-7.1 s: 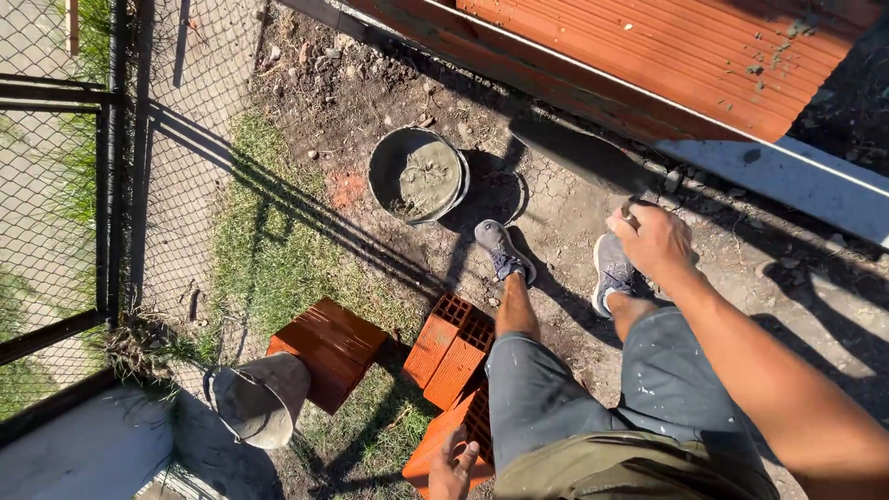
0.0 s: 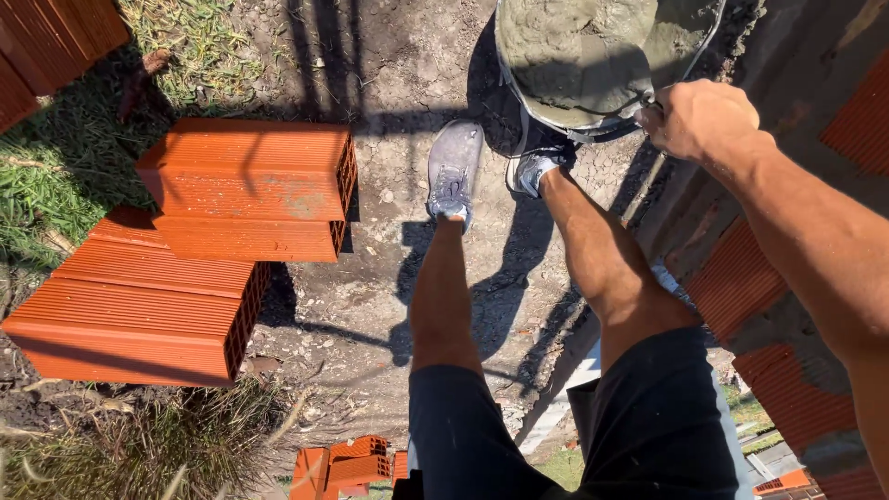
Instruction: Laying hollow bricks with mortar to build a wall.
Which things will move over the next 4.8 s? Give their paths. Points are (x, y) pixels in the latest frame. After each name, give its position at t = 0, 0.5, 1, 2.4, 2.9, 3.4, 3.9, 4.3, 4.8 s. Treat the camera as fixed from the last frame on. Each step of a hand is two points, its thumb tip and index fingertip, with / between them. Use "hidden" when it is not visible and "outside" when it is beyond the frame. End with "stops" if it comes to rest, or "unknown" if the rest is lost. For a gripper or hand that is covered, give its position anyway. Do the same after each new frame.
steel mason's trowel with wooden handle: (622, 83) (622, 96) (776, 235) outside outside outside outside outside outside
right hand: (636, 109)/(677, 126) (660, 144)/(685, 164) (766, 320)/(760, 330) outside outside outside outside outside outside

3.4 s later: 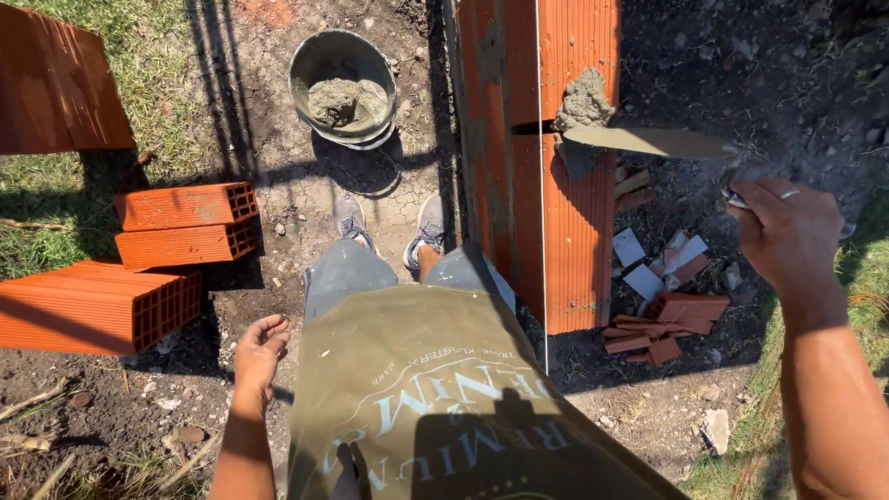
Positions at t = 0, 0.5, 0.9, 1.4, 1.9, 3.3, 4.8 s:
steel mason's trowel with wooden handle: (676, 143) (675, 109) (697, 134) (663, 135) (662, 127) (349, 64) (540, 113)
left hand: (286, 336)/(281, 318) (282, 334)/(277, 315) (285, 340)/(283, 319) (284, 342)/(282, 321) (283, 347)/(281, 328) (249, 429)/(251, 417) (227, 313)/(222, 299)
right hand: (730, 197)/(732, 183) (738, 174)/(736, 142) (746, 198)/(749, 181) (724, 195)/(722, 168) (715, 183)/(715, 158) (369, 75)/(388, 80) (563, 215)/(551, 207)

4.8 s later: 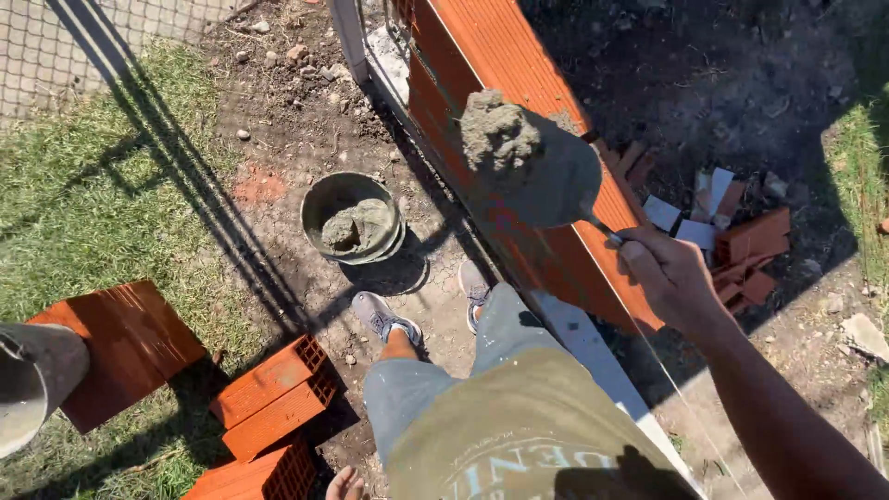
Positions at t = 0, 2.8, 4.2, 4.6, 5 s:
steel mason's trowel with wooden handle: (558, 178) hidden (648, 97) (642, 127) (633, 120)
left hand: (362, 475)/(351, 464) (440, 446)/(433, 437) (436, 493)/(425, 483) (433, 494)/(423, 484) (431, 479)/(419, 468)
right hand: (631, 248)/(612, 245) outside (705, 122)/(714, 110) (694, 148)/(706, 138) (682, 145)/(692, 137)

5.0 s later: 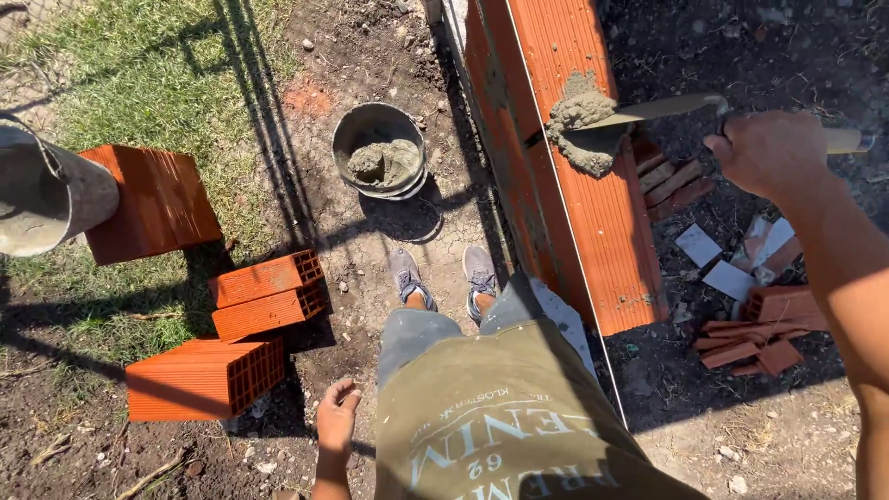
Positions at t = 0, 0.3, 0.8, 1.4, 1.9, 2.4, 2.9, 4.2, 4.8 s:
steel mason's trowel with wooden handle: (670, 107) (680, 97) (688, 68) (706, 157) (688, 104) (675, 93) (677, 90) (659, 153) (635, 207)
left hand: (358, 391)/(353, 380) (360, 403)/(356, 393) (357, 396)/(352, 384) (359, 408)/(353, 395) (351, 396)/(346, 384) (368, 409)/(365, 397) (357, 405)/(351, 391) (361, 393)/(360, 383) (314, 339)/(312, 326)
right hand: (711, 147)/(729, 143) (729, 136)/(751, 142) (728, 119)/(752, 133) (753, 187)/(785, 184) (733, 139)/(770, 152) (721, 126)/(766, 142) (723, 131)/(742, 136) (718, 188)/(708, 218) (669, 254)/(677, 284)

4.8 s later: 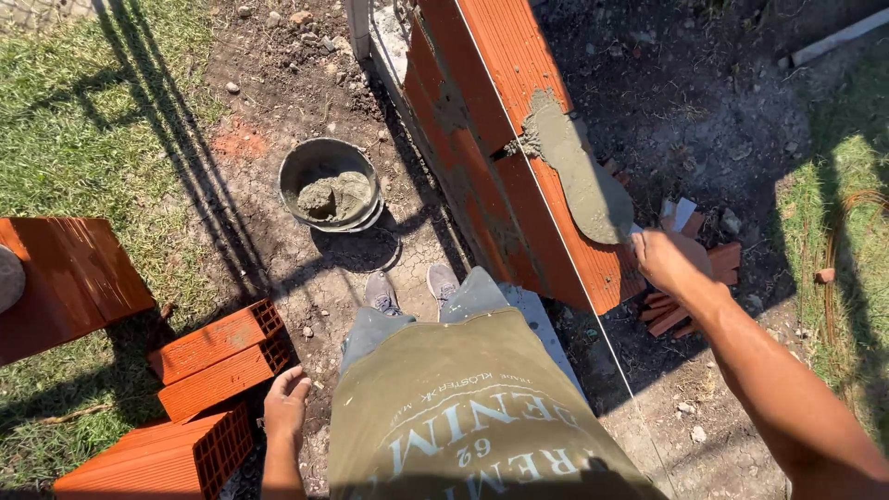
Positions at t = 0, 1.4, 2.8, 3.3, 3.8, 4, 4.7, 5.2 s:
steel mason's trowel with wooden handle: (596, 199) (639, 232) (591, 201) (578, 194) (559, 212) (571, 215) (581, 259) (592, 306)
left hand: (308, 381)/(302, 368) (335, 323)/(325, 307) (326, 307)/(304, 310) (376, 253)/(352, 255) (343, 282)/(323, 281) (360, 265)/(338, 264) (331, 271)/(322, 270) (212, 324)/(212, 319)
right hand: (632, 235)/(643, 259) (680, 253)/(690, 272) (623, 213)/(625, 230) (604, 206)/(612, 224) (585, 220)/(575, 234) (594, 231)/(598, 247) unknown

